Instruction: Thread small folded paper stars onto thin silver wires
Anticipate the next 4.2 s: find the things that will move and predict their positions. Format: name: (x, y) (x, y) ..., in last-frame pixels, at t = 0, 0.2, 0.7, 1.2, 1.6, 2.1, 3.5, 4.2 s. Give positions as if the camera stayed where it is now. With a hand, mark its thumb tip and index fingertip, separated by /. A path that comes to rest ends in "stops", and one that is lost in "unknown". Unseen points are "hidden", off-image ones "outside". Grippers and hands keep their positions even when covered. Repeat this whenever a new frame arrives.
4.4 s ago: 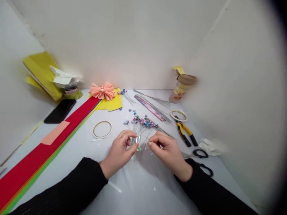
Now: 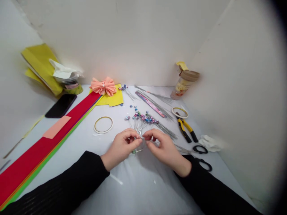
thin silver wire with green paper star: (134, 151) (136, 145) (135, 150) (135, 152) (142, 147) (141, 147) (139, 151) (138, 152)
left hand: (141, 140)/(139, 141) (140, 137)/(138, 139) (141, 139)/(139, 141) (142, 141)/(141, 141) (139, 139)/(140, 138) (139, 139)/(140, 142) (136, 136)/(140, 137) (139, 140)/(141, 141)
right hand: (149, 142)/(144, 139) (150, 141)/(145, 137) (146, 140)/(147, 145) (143, 143)/(144, 136) (149, 138)/(150, 142) (148, 140)/(146, 144) (147, 140)/(147, 145) (147, 142)/(146, 142)

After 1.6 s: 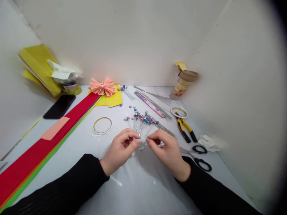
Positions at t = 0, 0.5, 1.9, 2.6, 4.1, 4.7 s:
thin silver wire with green paper star: (142, 148) (140, 148) (138, 152) (138, 153) (140, 160) (140, 158)

